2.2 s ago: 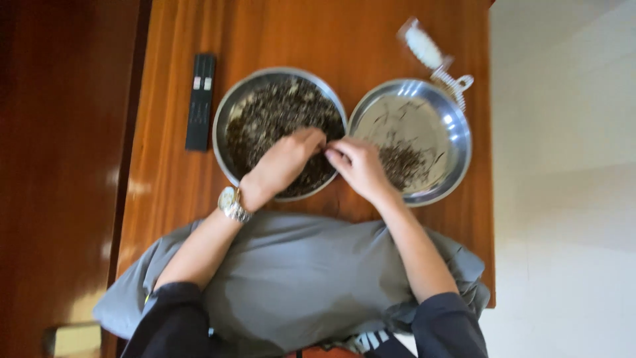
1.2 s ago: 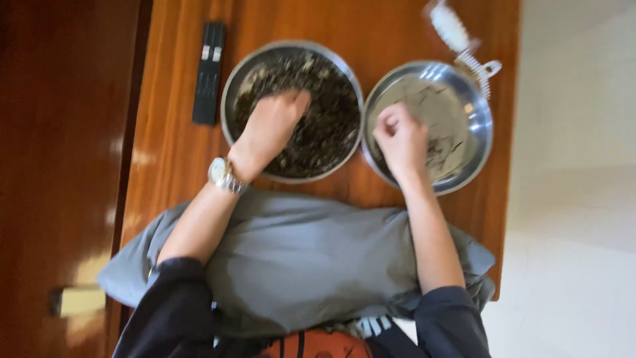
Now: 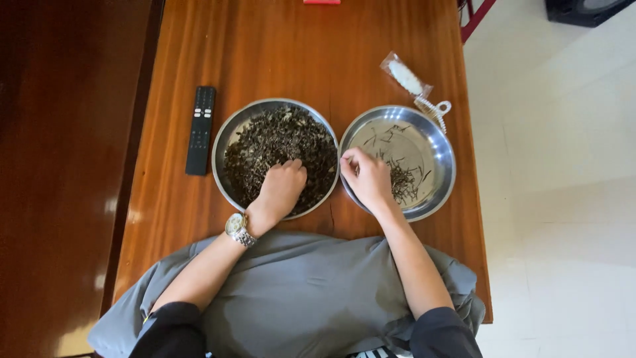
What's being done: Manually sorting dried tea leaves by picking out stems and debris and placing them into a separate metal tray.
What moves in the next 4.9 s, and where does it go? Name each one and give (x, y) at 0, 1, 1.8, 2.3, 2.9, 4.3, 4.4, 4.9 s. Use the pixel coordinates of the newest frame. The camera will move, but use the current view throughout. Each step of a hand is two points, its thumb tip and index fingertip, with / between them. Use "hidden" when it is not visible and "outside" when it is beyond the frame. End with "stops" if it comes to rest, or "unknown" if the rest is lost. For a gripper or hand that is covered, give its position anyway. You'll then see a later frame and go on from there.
left hand: (298, 183)/(295, 182) (295, 174)/(299, 168) (323, 182)/(319, 177) (325, 190)/(331, 160) (303, 192)/(302, 162) (260, 156)/(268, 152) (261, 155)/(268, 152) (272, 153)/(273, 149)
right hand: (339, 160)/(341, 160) (334, 165)/(336, 165) (323, 177)/(324, 177) (351, 153)/(354, 157) (346, 159)/(350, 159) (313, 183)/(310, 165) (313, 184)/(310, 167) (315, 179)/(314, 170)

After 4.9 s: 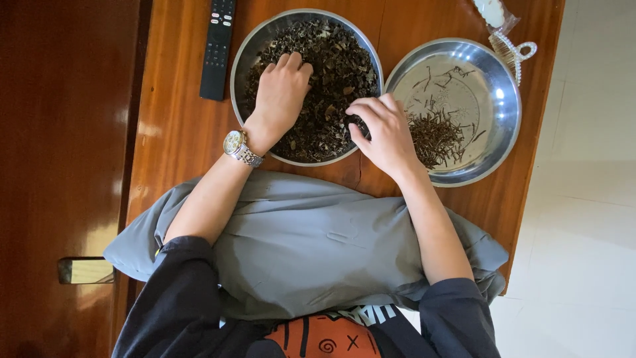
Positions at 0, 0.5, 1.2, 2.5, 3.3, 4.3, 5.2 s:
thin dark tea stem: hidden hidden hidden (343, 105) (343, 112) (347, 111) (377, 96)
left hand: (301, 83)/(303, 78) (307, 81)/(291, 79) (286, 112)/(271, 102) (339, 104)/(336, 107) (337, 107)/(335, 114) (342, 118)/(339, 124) (319, 89)/(305, 97)
right hand: (350, 122)/(350, 111) (344, 125)/(345, 108) (346, 127)/(348, 110) (348, 116)/(349, 104) (347, 114)/(352, 111) (353, 109)/(351, 113) (383, 98)/(383, 96)

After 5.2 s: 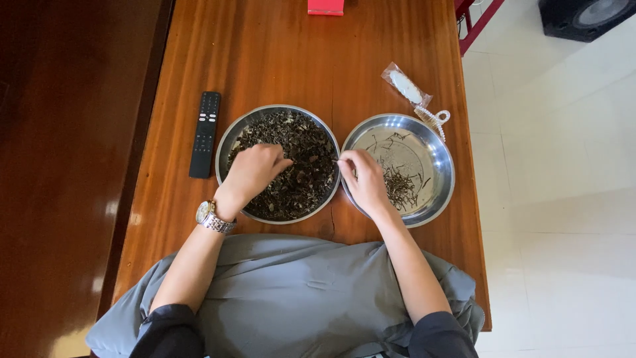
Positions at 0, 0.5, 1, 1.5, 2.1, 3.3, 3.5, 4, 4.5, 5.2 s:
left hand: (288, 161)/(277, 168) (280, 160)/(274, 136) (272, 153)/(270, 142) (275, 156)/(273, 155) (276, 159)/(272, 156) (309, 167)/(310, 167) (313, 173)/(313, 174) (302, 172)/(301, 175) (295, 171)/(302, 170) (312, 171)/(309, 169)
right hand: (340, 161)/(340, 160) (376, 159)/(375, 161) (362, 158)/(370, 163) (360, 155)/(366, 160) (352, 159)/(360, 161) (327, 172)/(327, 169) (321, 175)/(321, 171) (317, 173)/(315, 169) (314, 176)/(313, 172) (320, 173)/(316, 170)

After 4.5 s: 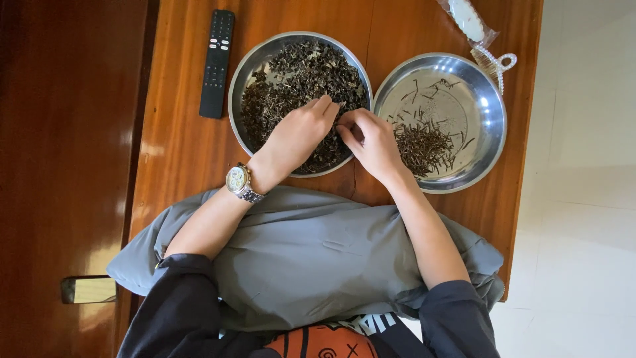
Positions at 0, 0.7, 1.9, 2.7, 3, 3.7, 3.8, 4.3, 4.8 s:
thin dark tea stem: hidden hidden hidden hidden hidden hidden hidden (320, 106) (351, 125)
left hand: (319, 118)/(326, 117) (338, 119)/(335, 117) (294, 124)/(295, 91) (308, 115)/(296, 100) (300, 109)/(298, 102) (286, 108)/(298, 107) (288, 108)/(298, 107) (316, 107)/(316, 108) (344, 130)/(342, 130)
right hand: (340, 125)/(339, 121) (347, 122)/(342, 118) (391, 106)/(401, 116) (386, 107)/(395, 112) (378, 113)/(388, 112) (381, 112)/(390, 114) (380, 112)/(389, 114) (366, 118)/(369, 116) (348, 125)/(347, 126)

